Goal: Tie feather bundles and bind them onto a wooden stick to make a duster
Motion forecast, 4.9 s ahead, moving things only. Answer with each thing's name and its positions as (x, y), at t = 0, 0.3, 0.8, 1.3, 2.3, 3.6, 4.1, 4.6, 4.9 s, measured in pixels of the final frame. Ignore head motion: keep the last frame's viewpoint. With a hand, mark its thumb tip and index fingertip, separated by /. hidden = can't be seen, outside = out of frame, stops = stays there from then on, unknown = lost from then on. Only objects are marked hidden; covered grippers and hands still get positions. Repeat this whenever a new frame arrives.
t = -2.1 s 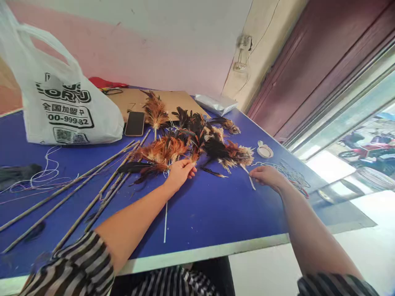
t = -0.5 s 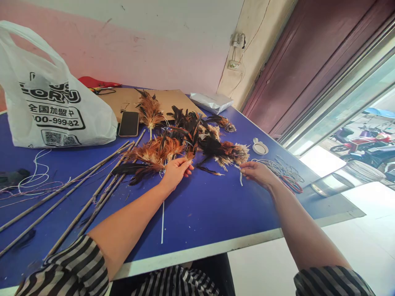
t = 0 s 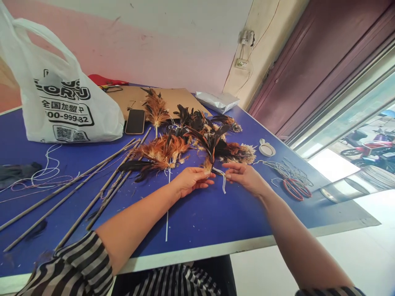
dark brown feather bundle: (210, 148) (213, 151) (212, 151) (213, 152) (218, 150) (204, 146) (207, 148) (203, 143) (202, 141)
short white string: (223, 175) (216, 183) (215, 184) (217, 183) (221, 193) (208, 170) (205, 173) (207, 165) (201, 166)
left hand: (212, 173)/(214, 176) (213, 178)/(215, 179) (214, 176)/(215, 178) (214, 176)/(214, 180) (217, 177)/(218, 179) (203, 170)/(206, 170) (205, 173)/(207, 175) (203, 167)/(203, 169) (202, 165)/(202, 168)
right hand: (227, 177)/(223, 167) (217, 182)/(215, 171) (217, 182)/(215, 170) (221, 180)/(220, 169) (217, 187)/(221, 192) (208, 159)/(211, 166) (208, 159)/(208, 165) (212, 156)/(212, 157) (203, 170)/(202, 171)

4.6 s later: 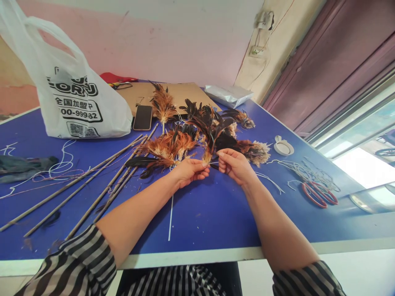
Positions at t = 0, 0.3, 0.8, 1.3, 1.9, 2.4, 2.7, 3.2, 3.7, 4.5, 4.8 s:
dark brown feather bundle: (210, 140) (209, 138) (219, 147) (227, 147) (225, 150) (214, 138) (226, 139) (208, 130) (221, 145) (227, 147) (228, 149)
short white string: (214, 164) (207, 165) (199, 158) (210, 167) (209, 171) (206, 156) (216, 162) (212, 155) (203, 160) (209, 154) (211, 151)
left hand: (210, 165)/(210, 168) (208, 164)/(208, 167) (209, 170)/(208, 176) (215, 170)/(211, 176) (215, 176)/(209, 182) (209, 165)/(212, 165) (219, 173)/(223, 173) (206, 158)/(209, 159) (209, 163)/(209, 164) (211, 176)/(217, 171) (210, 168)/(211, 166)
right hand: (219, 154)/(219, 155) (209, 168)/(209, 170) (208, 168)/(203, 169) (212, 161)/(210, 164) (209, 165)/(208, 167) (210, 165)/(209, 166) (213, 168)/(208, 163) (212, 157)/(213, 161) (209, 168)/(201, 169) (215, 159)/(212, 161) (221, 152)/(218, 151)

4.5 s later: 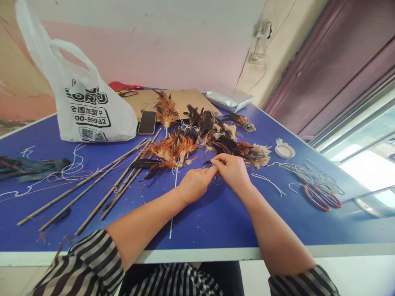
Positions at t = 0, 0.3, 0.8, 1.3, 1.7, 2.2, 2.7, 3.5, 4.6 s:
dark brown feather bundle: (226, 150) (227, 151) (210, 136) (206, 137) (208, 142) (211, 150) (211, 149) (218, 149) (221, 151)
short white string: (209, 155) (211, 153) (206, 159) (207, 160) (205, 166) (205, 171) (203, 168) (206, 165) (208, 169)
left hand: (211, 177)/(216, 172) (210, 169)/(211, 167) (206, 160)/(207, 162) (204, 162)/(205, 161) (204, 168)/(206, 166) (205, 169)/(210, 170) (204, 169)/(206, 168) (205, 167)/(206, 163) (209, 173)/(208, 174)
right hand: (214, 160)/(212, 163) (220, 154)/(217, 153) (208, 166)/(204, 163) (212, 159)/(212, 162) (207, 165)/(209, 168) (210, 171)/(208, 171) (207, 170)/(203, 172) (209, 165)/(209, 162) (207, 166)/(207, 167)

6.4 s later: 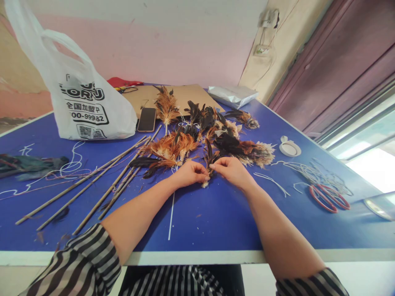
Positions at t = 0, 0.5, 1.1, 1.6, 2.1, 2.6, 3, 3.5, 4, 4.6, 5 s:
dark brown feather bundle: (210, 159) (211, 158) (212, 158) (211, 160) (211, 160) (213, 159) (215, 159) (218, 157) (215, 156) stops
right hand: (211, 166)/(214, 172) (210, 175)/(209, 174) (214, 175)/(210, 176) (212, 180)/(211, 181) (214, 177)/(210, 178) (214, 177)/(210, 177) (213, 181)/(211, 182) (212, 180)/(211, 178) (211, 179)/(210, 176) stops

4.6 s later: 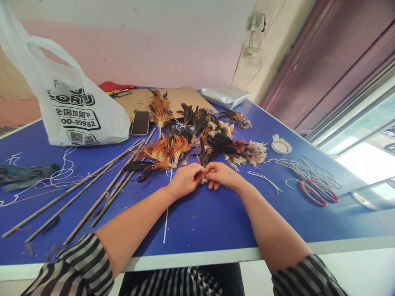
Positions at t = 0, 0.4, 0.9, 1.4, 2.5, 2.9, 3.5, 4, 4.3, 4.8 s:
dark brown feather bundle: (204, 157) (205, 157) (203, 157) (201, 157) (195, 159) (193, 160) (190, 162) (181, 147) stops
left hand: (199, 177)/(204, 177) (200, 176)/(205, 176) (200, 177)/(201, 179) (197, 182)/(195, 185) (197, 185)/(196, 190) (197, 185)/(196, 187) (199, 192)/(200, 189) (184, 169)/(187, 170) (195, 180)/(198, 181) (200, 179)/(201, 179)
right hand: (206, 178)/(205, 175) (204, 178)/(204, 176) (205, 174)/(207, 174) (205, 174)/(206, 176) (204, 175)/(203, 178) (201, 176)/(201, 178) (200, 177)/(198, 180) (242, 159)/(243, 162) (232, 167)/(238, 170) (214, 169)/(217, 174)

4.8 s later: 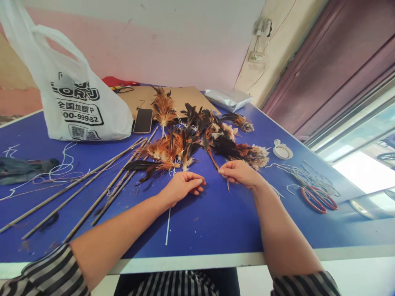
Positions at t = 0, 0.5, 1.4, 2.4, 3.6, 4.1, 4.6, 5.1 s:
single slender dark feather: (212, 159) (191, 161) (198, 157) (196, 161) (195, 163) (199, 164) (194, 157) (188, 151)
long black feathers: hidden hidden (224, 165) (218, 143) (210, 144) (207, 143) (209, 142) (189, 132)
left hand: (205, 181)/(205, 181) (205, 181)/(202, 182) (204, 181)/(202, 180) (203, 179)/(202, 181) (200, 179)/(199, 182) (203, 184)/(201, 185) (198, 175)/(198, 177) (194, 169)/(193, 170)
right hand: (218, 171)/(221, 176) (205, 185)/(206, 188) (240, 178)/(242, 182) (211, 161)/(215, 167) (207, 173)/(211, 176) (202, 173)/(206, 176) (200, 170)/(205, 174) (195, 180)/(199, 168)

